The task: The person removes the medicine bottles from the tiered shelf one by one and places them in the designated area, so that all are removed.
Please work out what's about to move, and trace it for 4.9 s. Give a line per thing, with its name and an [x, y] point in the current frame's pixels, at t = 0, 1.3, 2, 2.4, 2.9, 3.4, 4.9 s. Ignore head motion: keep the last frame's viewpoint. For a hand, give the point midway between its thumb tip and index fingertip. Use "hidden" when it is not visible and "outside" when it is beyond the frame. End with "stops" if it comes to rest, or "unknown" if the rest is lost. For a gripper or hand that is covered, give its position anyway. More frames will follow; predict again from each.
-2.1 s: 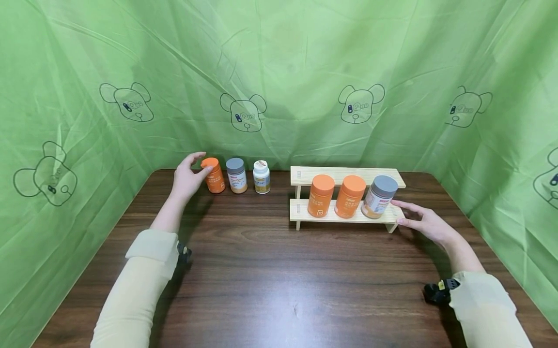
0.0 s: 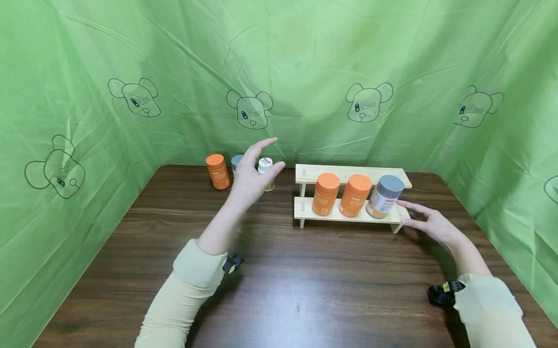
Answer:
orange medicine bottle: [326, 194] [326, 194] [326, 195] [326, 195] [323, 196] [313, 197] [274, 188]
left hand: [279, 149] [325, 176] [332, 184] [331, 184] [328, 185] [318, 186] [274, 177]

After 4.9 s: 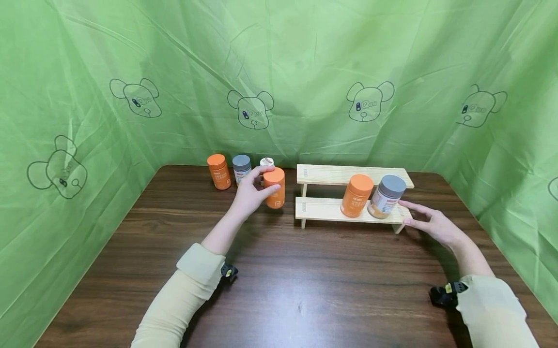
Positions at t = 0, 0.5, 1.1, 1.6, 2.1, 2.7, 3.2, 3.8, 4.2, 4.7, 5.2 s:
left hand: [275, 177] [270, 178] [266, 180] [266, 181] [264, 174] [273, 168] [288, 164] [308, 165] [323, 172] [344, 185] [356, 187]

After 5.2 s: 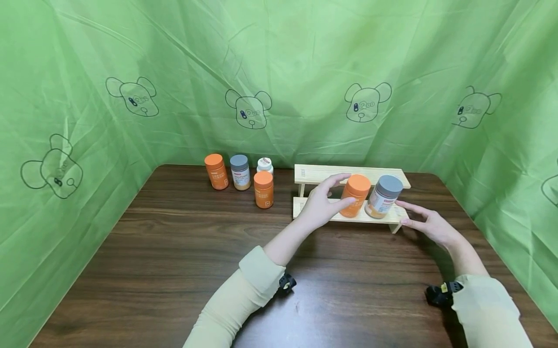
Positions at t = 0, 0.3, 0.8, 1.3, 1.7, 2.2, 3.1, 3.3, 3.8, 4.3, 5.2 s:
orange medicine bottle: [354, 195] [354, 195] [354, 196] [355, 196] [354, 195] [349, 192] [327, 185] [320, 183] [298, 177] [272, 177] [239, 177]
left hand: [354, 187] [355, 187] [360, 188] [360, 187] [359, 185] [355, 181] [331, 174] [323, 171] [296, 167] [268, 167] [235, 168]

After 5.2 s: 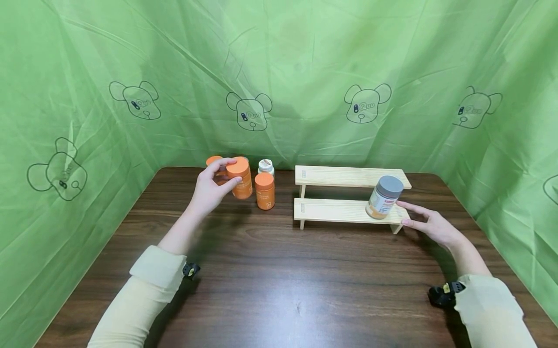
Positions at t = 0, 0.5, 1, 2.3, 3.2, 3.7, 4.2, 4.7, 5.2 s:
orange medicine bottle: [240, 178] [238, 183] [240, 192] stops
left hand: [236, 169] [233, 176] [235, 183] [247, 171] [281, 160] [307, 160] [336, 163] [365, 174] [376, 183]

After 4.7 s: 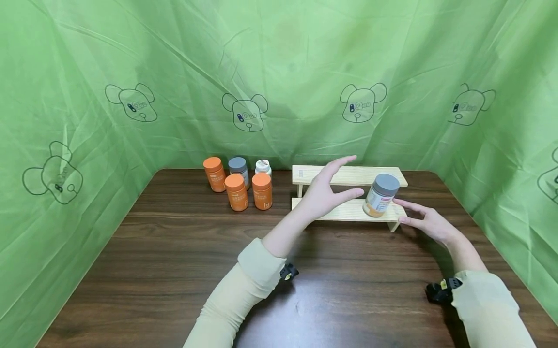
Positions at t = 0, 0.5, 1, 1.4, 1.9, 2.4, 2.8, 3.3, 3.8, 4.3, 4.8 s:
gray-capped medicine bottle: [380, 195] [380, 195] [380, 195] [380, 195] [381, 195] [381, 196] [376, 195] [370, 194] [357, 196] [343, 189] [320, 184]
left hand: [360, 172] [372, 181] [375, 183] [378, 186] [386, 186] [387, 187] [382, 186] [376, 185] [364, 186] [347, 178] [321, 173]

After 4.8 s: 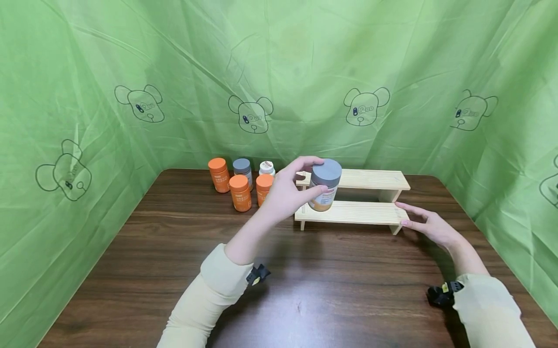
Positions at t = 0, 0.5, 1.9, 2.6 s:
gray-capped medicine bottle: [324, 185] [296, 182] [216, 180] [212, 190]
left hand: [325, 174] [294, 173] [205, 171] [202, 182]

